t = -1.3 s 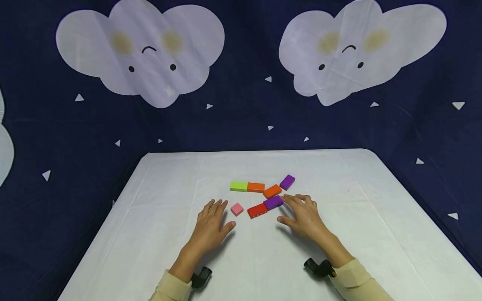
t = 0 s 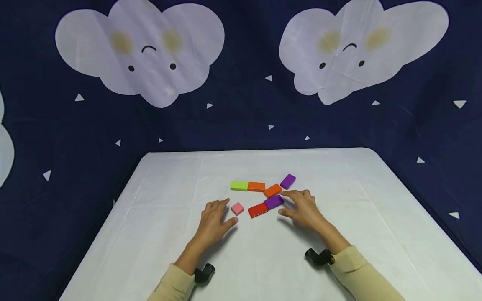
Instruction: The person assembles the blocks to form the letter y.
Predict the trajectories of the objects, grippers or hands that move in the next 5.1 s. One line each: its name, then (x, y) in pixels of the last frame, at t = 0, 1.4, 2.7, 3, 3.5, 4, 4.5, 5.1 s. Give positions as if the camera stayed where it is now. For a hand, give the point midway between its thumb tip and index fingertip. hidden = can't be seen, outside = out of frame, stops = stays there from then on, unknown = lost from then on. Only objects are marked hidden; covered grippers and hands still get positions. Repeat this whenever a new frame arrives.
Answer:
small pink block: (237, 208) (237, 208) (237, 209) (237, 209) (236, 209) (235, 210) (236, 211) (239, 219)
left hand: (233, 210) (235, 208) (237, 210) (237, 210) (236, 211) (236, 210) (236, 212) (239, 221)

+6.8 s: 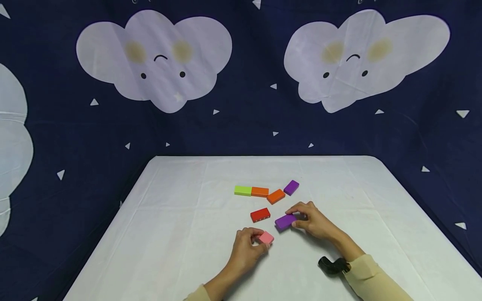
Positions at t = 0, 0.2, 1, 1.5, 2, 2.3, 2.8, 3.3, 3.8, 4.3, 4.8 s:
small pink block: (267, 238) (268, 239) (275, 244) stops
purple block: (285, 222) (286, 223) (288, 228) stops
left hand: (267, 240) (269, 241) (276, 246) stops

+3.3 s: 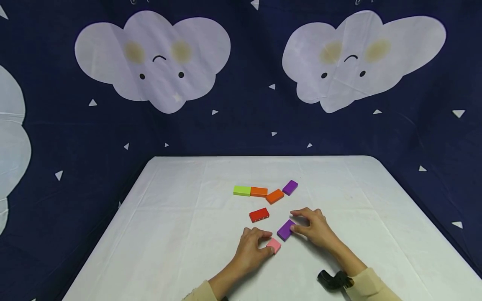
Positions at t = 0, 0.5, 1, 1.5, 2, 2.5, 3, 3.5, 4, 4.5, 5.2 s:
right hand: (292, 221) (291, 223) (290, 226) (289, 226) (288, 227) (287, 228) (286, 228) (286, 229) (286, 229) (284, 228) (281, 228)

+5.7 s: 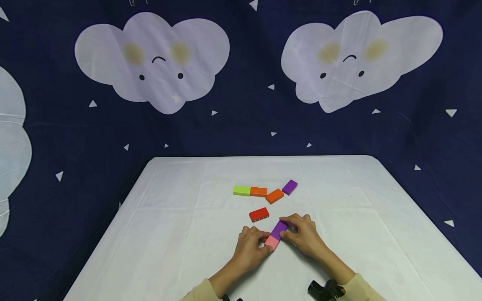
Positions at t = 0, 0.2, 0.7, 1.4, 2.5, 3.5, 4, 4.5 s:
left hand: (271, 242) (271, 242) (271, 238) (274, 234) (281, 234) stops
right hand: (281, 227) (281, 227) (285, 223) (289, 216) (291, 206) (286, 193) (282, 191) (279, 192)

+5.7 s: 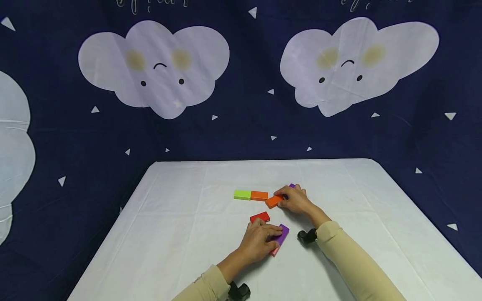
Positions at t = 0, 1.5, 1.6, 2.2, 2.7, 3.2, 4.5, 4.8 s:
orange block: (274, 201) (285, 201) (286, 201) (292, 205) (295, 211) (294, 216) stops
right hand: (277, 200) (288, 200) (290, 200) (296, 205) (298, 209) stops

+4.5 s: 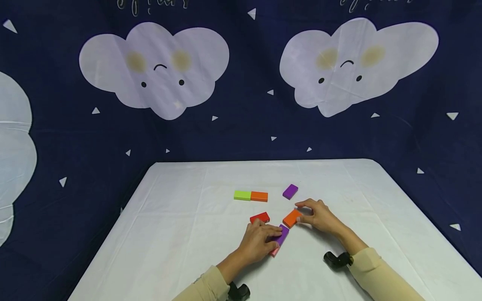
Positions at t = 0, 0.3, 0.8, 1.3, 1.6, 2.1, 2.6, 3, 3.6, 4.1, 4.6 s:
left hand: (281, 240) (281, 240) (281, 240) (281, 240) (281, 240) (281, 240) (281, 240) (281, 240) (281, 238) (268, 227) (259, 220)
right hand: (297, 213) (298, 212) (297, 214) (296, 215) (294, 216) (292, 217) (292, 217) (292, 217) (293, 215) (287, 223) (282, 230)

